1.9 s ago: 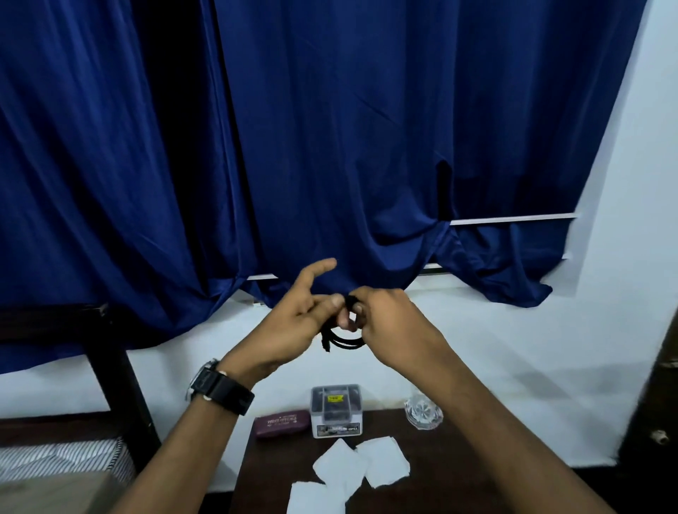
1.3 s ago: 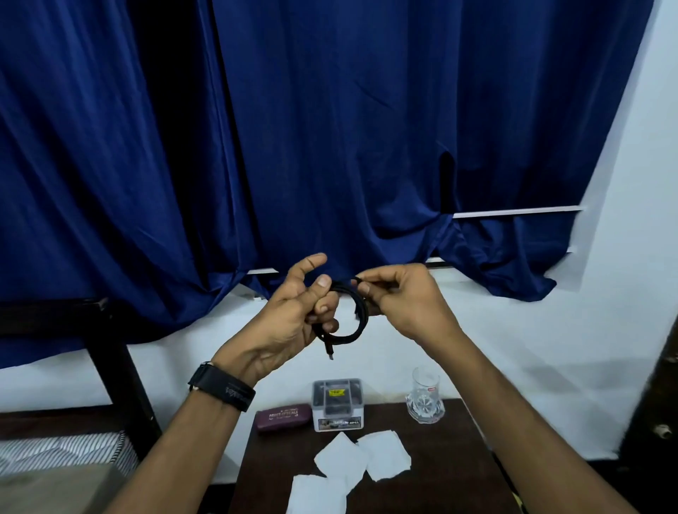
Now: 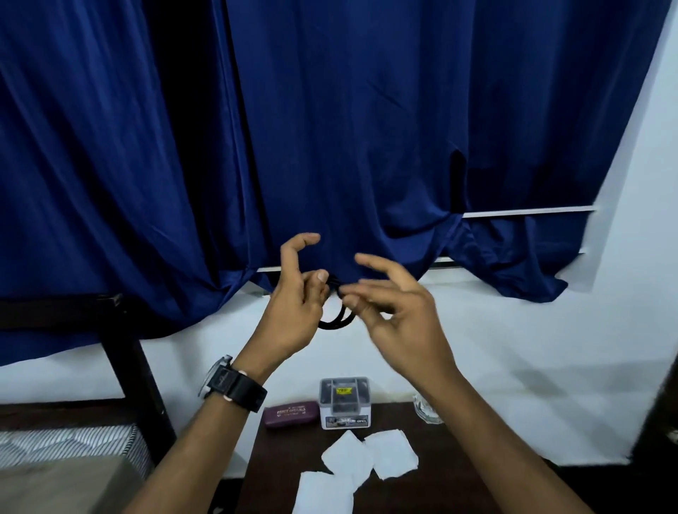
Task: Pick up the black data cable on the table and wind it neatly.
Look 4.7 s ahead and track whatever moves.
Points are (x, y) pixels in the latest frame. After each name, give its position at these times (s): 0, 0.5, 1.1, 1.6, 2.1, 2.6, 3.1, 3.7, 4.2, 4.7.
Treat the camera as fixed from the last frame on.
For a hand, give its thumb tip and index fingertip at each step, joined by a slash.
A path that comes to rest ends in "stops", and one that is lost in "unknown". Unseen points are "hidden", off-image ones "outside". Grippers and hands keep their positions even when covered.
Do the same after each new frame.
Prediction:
black data cable: (334, 305) (331, 286) (354, 322) (345, 305) (365, 316) (360, 317) (371, 321) (363, 328) (358, 341) (382, 376)
left hand: (320, 268)/(320, 237) (305, 258)/(302, 238) (345, 312)/(334, 292) (335, 302)/(322, 294) (352, 312)/(336, 302) (341, 305)/(336, 302) (353, 313)/(346, 301) (339, 301)/(334, 312) (338, 318)/(333, 314) (356, 358)/(354, 354)
right hand: (347, 298)/(340, 288) (324, 324)/(326, 301) (366, 325)/(365, 318) (382, 324)/(391, 314) (365, 314)/(388, 307) (365, 325)/(379, 291) (375, 323)/(374, 303) (390, 328)/(372, 326) (402, 318)/(383, 325) (391, 368)/(386, 358)

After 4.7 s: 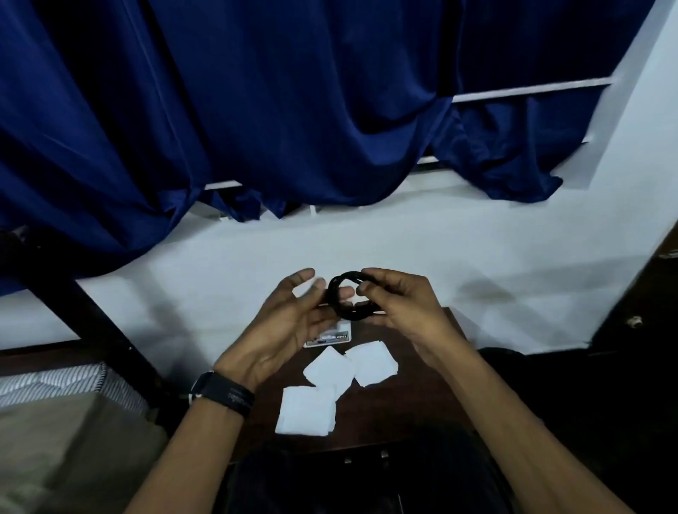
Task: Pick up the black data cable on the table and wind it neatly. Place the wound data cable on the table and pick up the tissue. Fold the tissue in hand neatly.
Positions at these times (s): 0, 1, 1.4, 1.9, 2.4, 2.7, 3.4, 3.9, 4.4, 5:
black data cable: (354, 296) (366, 324) stops
white tissue: (329, 371) (329, 371) (329, 371) (329, 371) (333, 370) (333, 370) (334, 367) (332, 356) (327, 338) hidden
white tissue: (372, 362) (372, 362) (372, 362) (372, 362) (369, 364) (370, 362) (370, 363) (373, 351) (353, 337) (348, 340)
left hand: (321, 279)/(320, 273) (322, 343)/(321, 339) (317, 338)/(316, 334) (321, 366)/(308, 352) (331, 373)/(313, 350) (330, 373)/(313, 348) (332, 364)/(324, 349) (324, 349)/(325, 345) (339, 344)/(341, 337) (326, 331)/(343, 331)
right hand: (364, 286)/(358, 275) (371, 320)/(374, 319) (362, 318)/(366, 324) (372, 359)/(394, 355) (376, 360)/(384, 361) (368, 357)/(375, 346) (376, 352)/(376, 348) (384, 339)/(379, 334) (365, 333)/(364, 327) (360, 336)/(358, 329)

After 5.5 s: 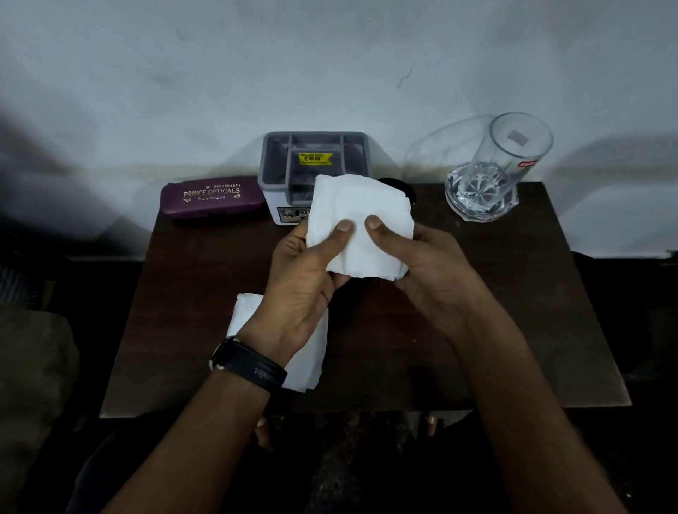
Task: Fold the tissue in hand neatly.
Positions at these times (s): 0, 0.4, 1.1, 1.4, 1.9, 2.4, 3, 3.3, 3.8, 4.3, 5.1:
white tissue: (360, 227) (355, 239) (337, 230) (332, 232) (341, 237) (341, 235) (278, 215) (240, 206) (247, 215) (304, 253) hidden
white tissue: (283, 342) (283, 342) (283, 342) (283, 342) (283, 342) (283, 342) (278, 348) (264, 350) (332, 265) (361, 262) (357, 256)
left hand: (347, 228)/(348, 208) (355, 233)/(358, 214) (329, 217)/(333, 203) (343, 228)/(339, 207) (349, 233)/(340, 209) (354, 241)/(348, 214) (278, 227)/(277, 203) (244, 220)/(234, 195) (252, 223)/(250, 200) (320, 258)/(344, 241) (335, 218)/(360, 223)
right hand: (370, 224)/(365, 221) (379, 233)/(378, 206) (394, 223)/(387, 222) (382, 223)/(375, 225) (385, 219)/(381, 218) (382, 217)/(385, 212) (289, 333)/(312, 287) (285, 346)/(289, 325) (358, 267)/(337, 248) (380, 260)/(372, 229) (376, 248)/(374, 221)

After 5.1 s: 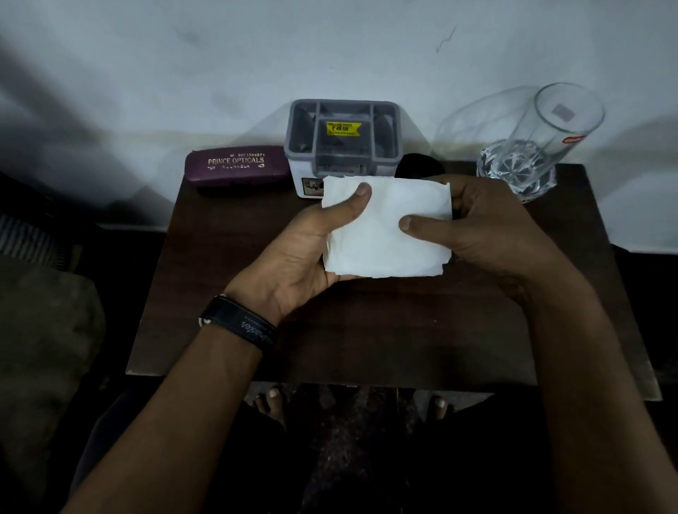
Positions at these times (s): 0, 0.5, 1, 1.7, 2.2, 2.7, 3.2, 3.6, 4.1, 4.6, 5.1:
white tissue: (388, 227) (386, 226) (386, 206) (379, 206) (386, 210) (381, 216) (373, 206) (375, 218) (388, 209) (398, 222) (393, 215)
left hand: (364, 189)/(389, 196) (356, 191)/(382, 200) (334, 176)/(365, 185) (339, 177)/(366, 180) (344, 182)/(381, 184) (372, 200)/(384, 192) (367, 189)/(376, 182) (387, 219)/(390, 196) (372, 214)/(376, 191) (353, 232)/(368, 211) (336, 180)/(370, 186)
right hand: (404, 222)/(404, 194) (400, 223)/(400, 192) (428, 168)/(425, 144) (494, 136)/(497, 127) (409, 172)/(412, 161) (403, 181)/(406, 162) (403, 176)/(380, 199) (420, 151)/(387, 184) (413, 211)/(411, 189) (440, 223)/(435, 209) (449, 218)/(433, 209)

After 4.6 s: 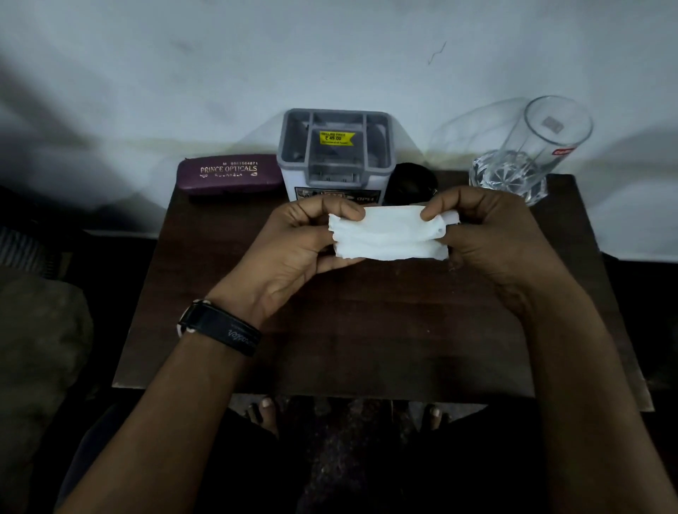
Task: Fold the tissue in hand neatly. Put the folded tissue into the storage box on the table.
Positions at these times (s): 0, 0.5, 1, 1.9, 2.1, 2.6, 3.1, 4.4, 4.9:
white tissue: (390, 233) (385, 226) (386, 217) (395, 240) (388, 234) (385, 221) (392, 191) (327, 104) (337, 105)
left hand: (345, 242)/(360, 222) (328, 190)/(363, 197) (389, 219)/(382, 195) (389, 232)/(397, 231) (353, 190)/(372, 210) (376, 223)/(369, 189) (367, 215)/(362, 189) (353, 211)/(344, 208) (362, 215)/(353, 211)
right hand: (432, 234)/(427, 220) (442, 228)/(425, 220) (413, 214)/(416, 189) (431, 231)/(425, 218) (432, 235)/(424, 224) (446, 163)/(441, 156) (393, 203)/(422, 149) (336, 119)/(335, 88) (366, 135)/(377, 92)

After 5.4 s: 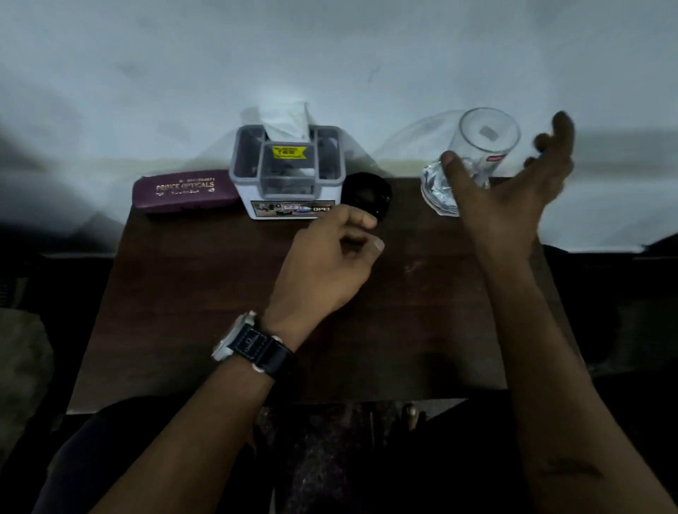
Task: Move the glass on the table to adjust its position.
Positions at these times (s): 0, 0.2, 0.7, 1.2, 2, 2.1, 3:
clear drinking glass: (477, 152) (477, 152) (470, 161) (465, 168) (451, 163) (452, 161) (447, 158)
cut-glass coaster: (448, 189) (448, 189) (449, 197) (445, 203) (440, 196) (439, 195) (433, 193)
left hand: (380, 241)/(375, 227) (415, 263)/(416, 244) (438, 272)/(434, 248) (437, 281)/(431, 253) (435, 279)/(433, 250) (434, 279)/(434, 248) (427, 280)/(427, 249)
right hand: (447, 158)/(548, 126) (441, 171)/(525, 136) (442, 179)/(484, 161) (434, 187)/(487, 155) (436, 220)/(475, 156) (433, 222)/(483, 157) (426, 226)/(488, 160)

